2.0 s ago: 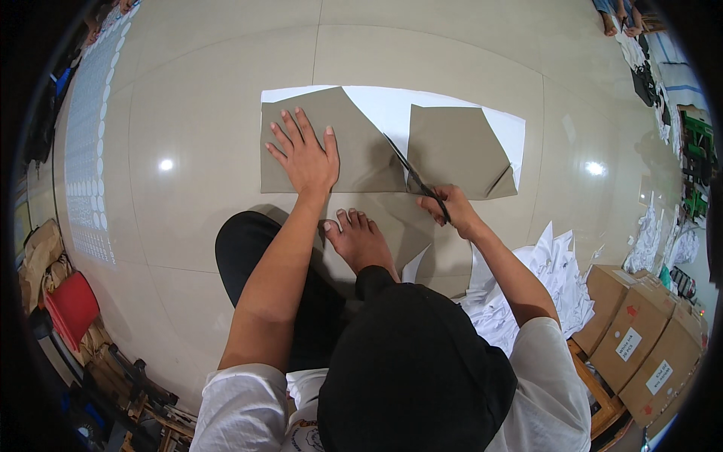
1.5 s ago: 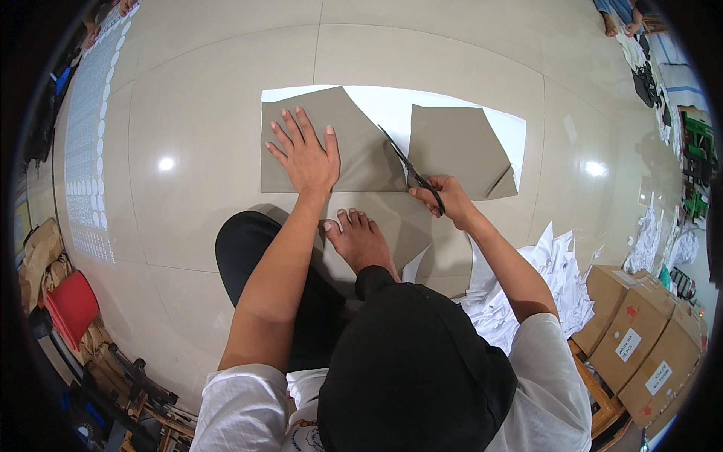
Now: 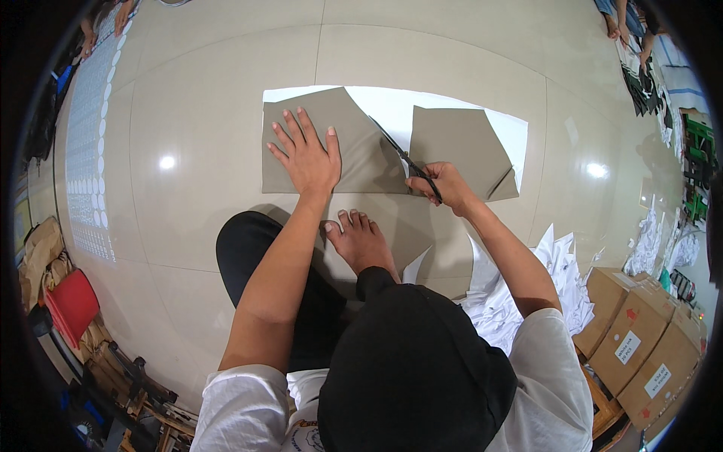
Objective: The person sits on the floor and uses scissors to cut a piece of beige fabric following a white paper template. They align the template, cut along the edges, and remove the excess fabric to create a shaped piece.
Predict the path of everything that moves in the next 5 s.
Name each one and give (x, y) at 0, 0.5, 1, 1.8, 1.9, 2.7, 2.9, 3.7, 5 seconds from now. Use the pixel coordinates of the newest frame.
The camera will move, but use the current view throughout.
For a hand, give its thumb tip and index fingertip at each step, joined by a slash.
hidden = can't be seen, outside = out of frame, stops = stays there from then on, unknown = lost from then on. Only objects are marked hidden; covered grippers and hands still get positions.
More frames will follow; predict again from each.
black scissors: (408, 160) (407, 158) (403, 154) (395, 145) (395, 145) (384, 138) (382, 135) (375, 133) (457, 124)
right hand: (407, 182)/(420, 190) (406, 178)/(423, 188) (400, 173)/(420, 181) (392, 164)/(408, 171) (391, 164)/(407, 171) (381, 156)/(401, 167) (378, 154)/(398, 165) (371, 151)/(389, 164) (441, 144)/(467, 140)

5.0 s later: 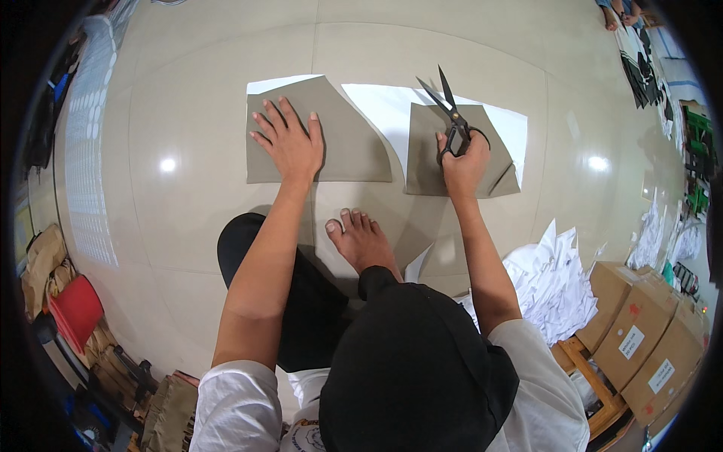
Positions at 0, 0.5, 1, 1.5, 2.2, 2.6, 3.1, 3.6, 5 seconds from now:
black scissors: (454, 115) (528, 155) (490, 181) (414, 211) (403, 201) (404, 199) (404, 199) (406, 200) (405, 188)
larger beige fabric piece: (314, 134) (309, 126) (335, 136) stops
smaller beige fabric piece: (455, 151) (501, 167) (518, 180) stops
white backing sheet: (395, 112) (475, 114) (499, 121) stops
left hand: (315, 116)/(282, 97) (363, 150)/(352, 110) (373, 176)/(379, 153) (377, 160)/(374, 153) stops
right hand: (438, 137)/(465, 132) (510, 160)/(531, 169) (470, 187)/(475, 193) (404, 227)/(410, 241) (395, 217)/(400, 232) (395, 218)/(401, 232) (394, 219)/(401, 232) (396, 221)/(403, 233) (396, 210)/(404, 222)

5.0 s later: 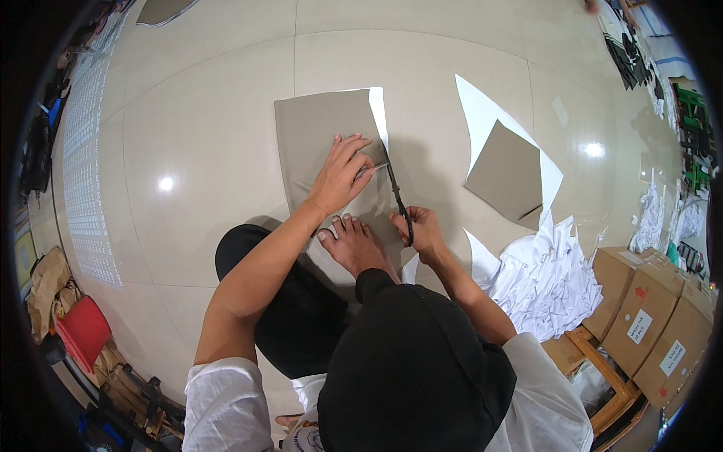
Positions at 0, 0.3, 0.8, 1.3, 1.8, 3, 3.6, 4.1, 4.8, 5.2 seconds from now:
black scissors: (396, 192) (397, 192) (395, 182) (394, 181) (392, 171) (389, 162) (388, 158) (387, 156) (388, 170) (384, 172)
right hand: (389, 214)/(398, 225) (389, 213)/(398, 225) (388, 202)/(397, 213) (387, 203)/(397, 213) (384, 191)/(392, 203) (380, 180)/(388, 189) (379, 175)/(386, 185) (378, 175)/(386, 184) (374, 168)/(381, 184) (371, 164)/(372, 180)

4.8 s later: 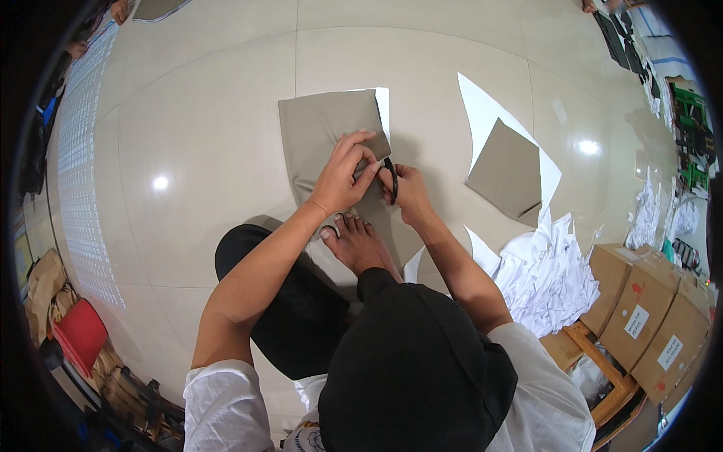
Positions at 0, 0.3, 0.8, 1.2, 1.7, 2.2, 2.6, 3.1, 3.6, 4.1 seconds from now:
black scissors: (390, 167) (386, 169) (381, 170) (382, 165) (384, 163) (384, 138) (411, 170) (485, 280) stops
larger beige fabric piece: (330, 147) (331, 145) (329, 145) (329, 145) (330, 144) (330, 146) (342, 154) (354, 161) (353, 78) outside
left hand: (374, 166)/(370, 161) (376, 163)/(372, 159) (374, 161)/(369, 158) (370, 159)/(366, 157) (369, 159)/(365, 157) (370, 162)/(366, 158) (380, 186)/(375, 180) (338, 158)/(322, 138) (353, 43)/(343, 47) (452, 142)/(458, 121)
right hand: (375, 165)/(382, 181) (372, 161)/(373, 178) (368, 161)/(368, 175) (369, 158)/(374, 171) (369, 159)/(376, 170) (378, 154)/(380, 165) (400, 190)/(404, 200) (470, 289)/(473, 305) stops

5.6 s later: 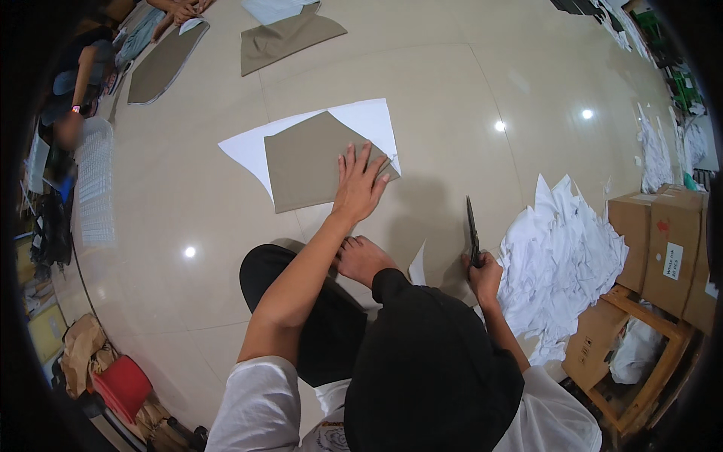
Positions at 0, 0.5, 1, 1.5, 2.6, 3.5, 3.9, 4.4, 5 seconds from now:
black scissors: (473, 237) (471, 237) (472, 237) (467, 238) (448, 244) stops
smaller beige fabric piece: (324, 164) (324, 163) (326, 164) (342, 174) (344, 177) stops
white backing sheet: (345, 116) (346, 117) (348, 118) (370, 130) (377, 134) (380, 134) stops
left hand: (384, 178)/(379, 154) (393, 183)/(390, 173) (390, 185)/(386, 180) (400, 185)/(396, 176) (278, 140)/(274, 137) (291, 143)/(291, 127) (352, 137)/(351, 123) (355, 134)/(352, 120) (320, 150)/(314, 143)
right hand: (465, 255)/(477, 266) (464, 255)/(478, 269) (463, 257)/(478, 268) (458, 266)/(476, 267) (409, 127)/(413, 125) (414, 130)/(413, 125) (410, 130)/(411, 126) (412, 129)/(412, 126) (410, 138)/(413, 135)

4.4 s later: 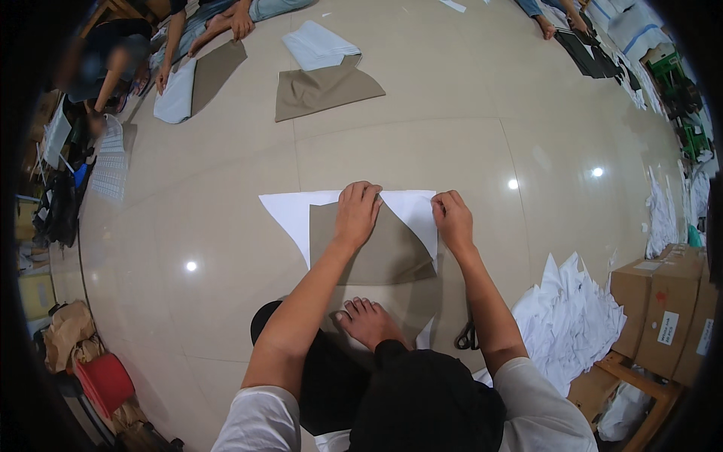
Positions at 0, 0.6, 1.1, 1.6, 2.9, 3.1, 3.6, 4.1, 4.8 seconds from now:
left hand: (381, 202)/(380, 189) (345, 214)/(341, 206) (320, 202)/(314, 198) (319, 198)/(314, 196) (307, 193)/(301, 186) (304, 193)/(300, 184) (319, 207)/(314, 181) (316, 214)/(310, 186) (310, 214)/(305, 186)
right hand: (436, 204)/(436, 201) (434, 216)/(437, 212) (432, 197)/(436, 193) (434, 197)/(438, 194) (425, 213)/(441, 203) (422, 228)/(441, 212) (425, 229)/(441, 214) (417, 254)/(434, 230) (417, 271)/(434, 251)

